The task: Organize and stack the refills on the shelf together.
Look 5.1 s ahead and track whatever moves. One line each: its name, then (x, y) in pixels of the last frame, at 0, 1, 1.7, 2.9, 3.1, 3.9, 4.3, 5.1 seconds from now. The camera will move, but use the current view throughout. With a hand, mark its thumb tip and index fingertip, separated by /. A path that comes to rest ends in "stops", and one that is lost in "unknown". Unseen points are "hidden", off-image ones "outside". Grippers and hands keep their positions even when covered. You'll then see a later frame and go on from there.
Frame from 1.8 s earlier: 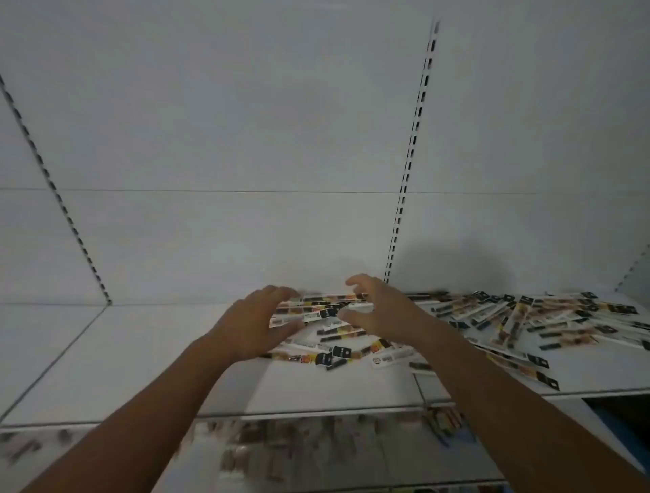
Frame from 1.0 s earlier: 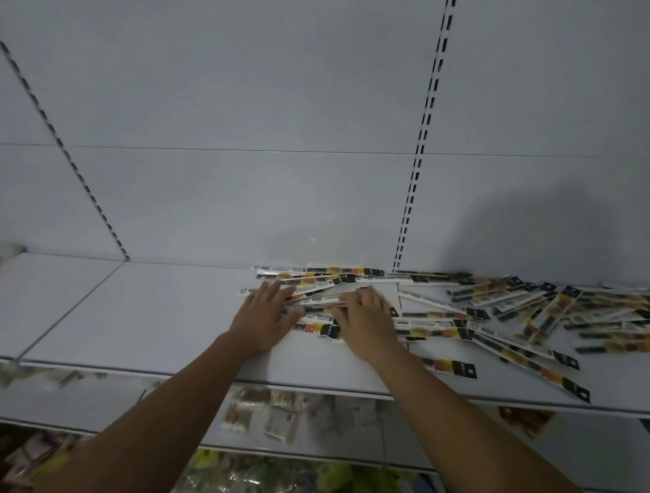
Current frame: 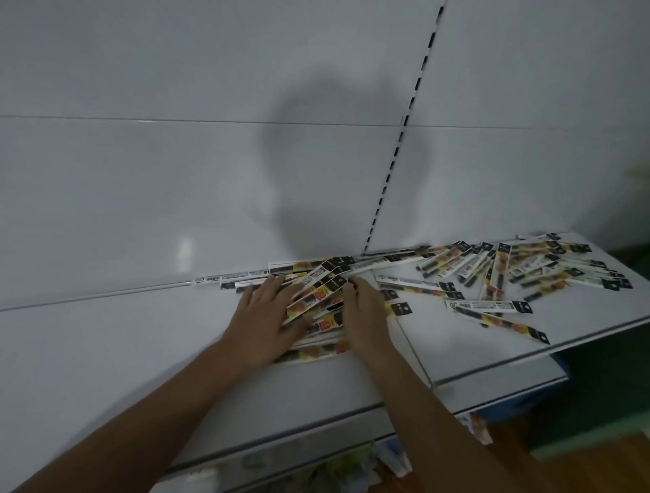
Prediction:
bunch of packaged pen refills: (317, 303) (327, 295) (324, 293) (331, 290) (338, 289) (327, 290) stops
left hand: (309, 316)/(301, 281) (326, 331)/(309, 281) (325, 334)/(291, 271) (321, 289)/(297, 256) (326, 289)/(307, 262) (311, 304)/(290, 273) (308, 298)/(294, 271) (316, 295)/(306, 268)
right hand: (346, 282)/(340, 292) (378, 264)/(364, 266) (371, 273)/(361, 265) (432, 282)/(416, 273) (385, 296)/(371, 280) (396, 292)/(384, 287) (363, 293)/(358, 294) (362, 286)/(360, 271)

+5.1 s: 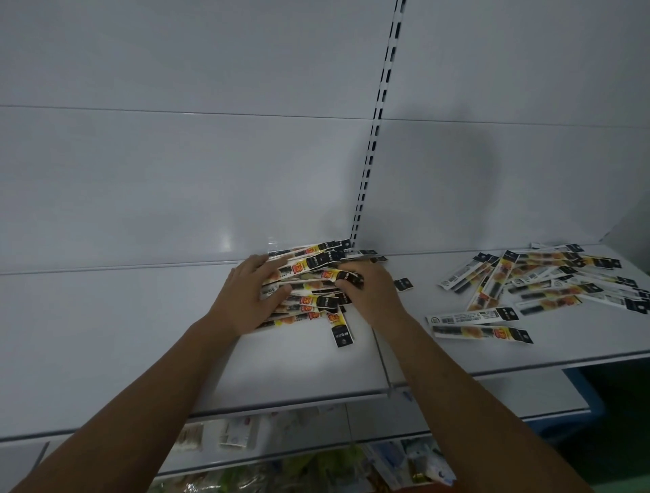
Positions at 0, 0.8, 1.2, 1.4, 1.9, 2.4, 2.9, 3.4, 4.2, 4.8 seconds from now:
packaged pen refill: (338, 325) (338, 325) (338, 325) (338, 325) (340, 319) (394, 235) (301, 254) hidden hidden hidden
left hand: (287, 285)/(285, 259) (286, 285)/(283, 261) (288, 282)/(285, 260) (293, 283)/(289, 259) (292, 284)/(288, 261) (294, 285)/(287, 260) (276, 265)/(272, 252) (260, 249)/(265, 248) (283, 253)/(277, 245) (312, 281)/(294, 244)
right hand: (337, 280)/(338, 265) (327, 282)/(317, 269) (380, 278)/(377, 267) (357, 278)/(351, 259) (325, 324)/(342, 305) (421, 246)/(416, 240) (348, 247)/(360, 241) (354, 251)/(342, 266) (338, 247)/(334, 258) (357, 251)/(359, 246)

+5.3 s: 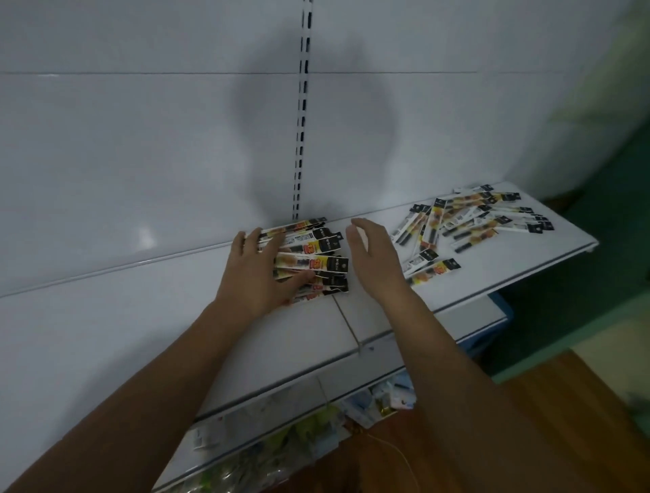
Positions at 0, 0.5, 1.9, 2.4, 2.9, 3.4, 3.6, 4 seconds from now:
bunch of packaged pen refills: (305, 259) (384, 248) (428, 229) (425, 229) (424, 234) (414, 233) (422, 232) (419, 232)
packaged pen refill: (431, 273) (431, 273) (470, 243) (487, 179) (414, 210) hidden hidden hidden
left hand: (312, 269)/(280, 231) (397, 253)/(357, 225) (433, 225)/(410, 204) (427, 220)/(403, 208) (414, 214)/(396, 197) (414, 219)/(392, 205) (417, 219)/(396, 205) (415, 220)/(392, 211)
right hand: (351, 227)/(352, 220) (447, 232)/(443, 223) (469, 244)/(461, 235) (481, 194)/(478, 201) (418, 225)/(399, 201) (439, 219)/(425, 208) (446, 208)/(432, 192) (460, 208)/(450, 203)

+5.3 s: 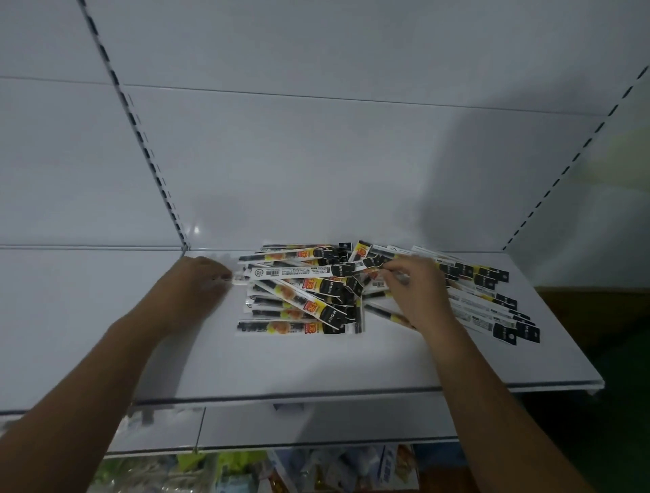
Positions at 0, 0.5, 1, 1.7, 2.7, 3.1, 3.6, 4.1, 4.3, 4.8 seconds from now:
bunch of packaged pen refills: (302, 290) (302, 290) (301, 290) (303, 286) (330, 288) (349, 284) (344, 286) (345, 286) (346, 285) (350, 283)
loose group of packaged pen refills: (455, 290) (455, 290) (455, 290) (427, 285) (418, 300) (404, 300) (416, 303) (416, 303) (402, 308) (398, 293)
packaged pen refill: (279, 274) (179, 253) (305, 266) hidden hidden hidden hidden hidden hidden hidden
packaged pen refill: (368, 276) (385, 256) (367, 234) hidden hidden hidden hidden hidden hidden hidden
packaged pen refill: hidden hidden (381, 274) (381, 274) (381, 274) (406, 276) (410, 288) (383, 258) (356, 255) hidden
left hand: (224, 285)/(229, 278) (136, 260)/(143, 258) (279, 264)/(284, 246) (263, 251)/(254, 231) (299, 257)/(289, 242) (323, 259)/(314, 247) (308, 253)/(313, 244) (312, 249)/(311, 241) (320, 258)/(313, 243) (308, 241)/(310, 238)
right hand: (382, 271)/(381, 267) (419, 244)/(416, 241) (415, 218)/(417, 214) (428, 267)/(443, 246) (472, 257)/(461, 256) (419, 263)/(415, 261) (429, 270)/(422, 262) (420, 254)/(414, 244) (402, 275)/(377, 249) (425, 262)/(411, 256)

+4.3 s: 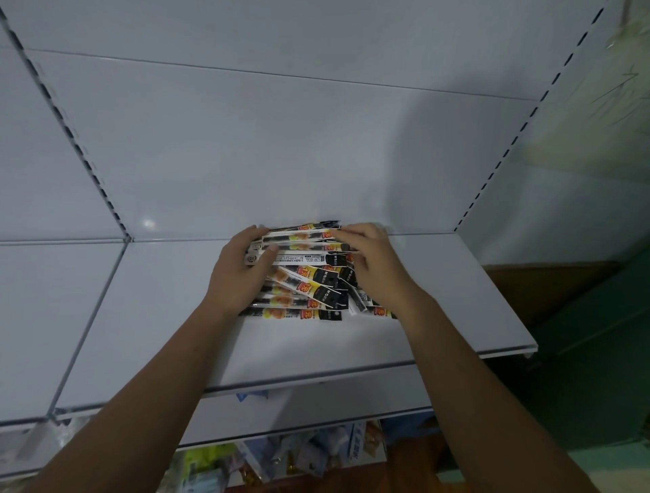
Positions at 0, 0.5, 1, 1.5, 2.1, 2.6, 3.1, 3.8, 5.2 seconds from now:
bunch of packaged pen refills: (304, 271) (308, 268) (314, 267) (312, 270) (320, 269) (318, 263) (318, 258) (322, 253) (318, 258)
loose group of packaged pen refills: (360, 291) (356, 276) hidden hidden hidden hidden hidden hidden hidden
packaged pen refill: hidden hidden (351, 280) (362, 274) (348, 233) (299, 222) hidden hidden hidden
packaged pen refill: hidden hidden (283, 344) (294, 338) (301, 342) (290, 338) (308, 294) (328, 280) hidden
left hand: (275, 244)/(268, 229) (261, 227)/(264, 224) (262, 237)/(259, 222) (290, 339)/(283, 313) (316, 285)/(292, 223) (305, 281)/(309, 241) (322, 305)/(309, 243) (338, 285)/(324, 227) (308, 238)/(287, 225)
right hand: (358, 258)/(333, 234) (379, 244)/(367, 239) (353, 290)/(363, 294) (376, 280)/(377, 277) (408, 233)/(404, 224) (281, 357)/(282, 333) (329, 303)/(327, 302) (366, 245)/(361, 254) (364, 230)/(352, 226)

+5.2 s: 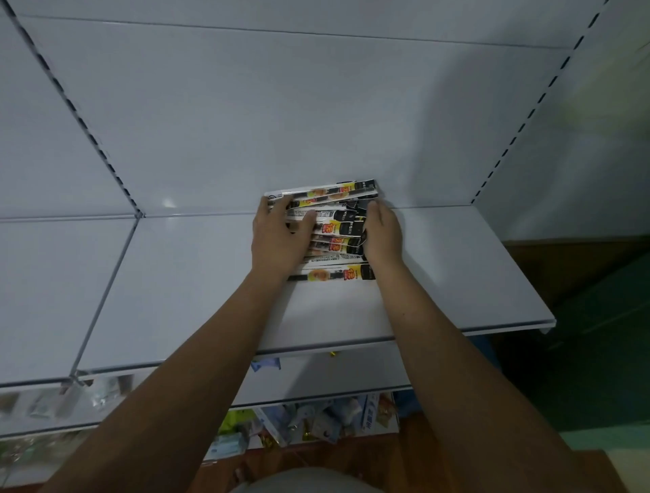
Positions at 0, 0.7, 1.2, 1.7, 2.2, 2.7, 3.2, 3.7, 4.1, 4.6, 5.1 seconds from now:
left hand: (313, 210)/(293, 198) (288, 198)/(264, 185) (279, 193)/(275, 204) (310, 229)/(280, 193) (308, 261)/(299, 203) (320, 276)/(318, 218) (322, 271)/(317, 201) (278, 196)/(264, 188) (273, 194)/(283, 202) (288, 194)/(291, 191) (286, 197)/(279, 187)
right hand: (373, 202)/(360, 198) (371, 193)/(383, 181) (384, 190)/(376, 195) (367, 217)/(373, 202) (342, 241)/(343, 223) (335, 275)/(339, 238) (323, 268)/(339, 190) (374, 186)/(372, 197) (371, 183)/(371, 183) (370, 186)/(366, 188) (374, 187)/(349, 207)

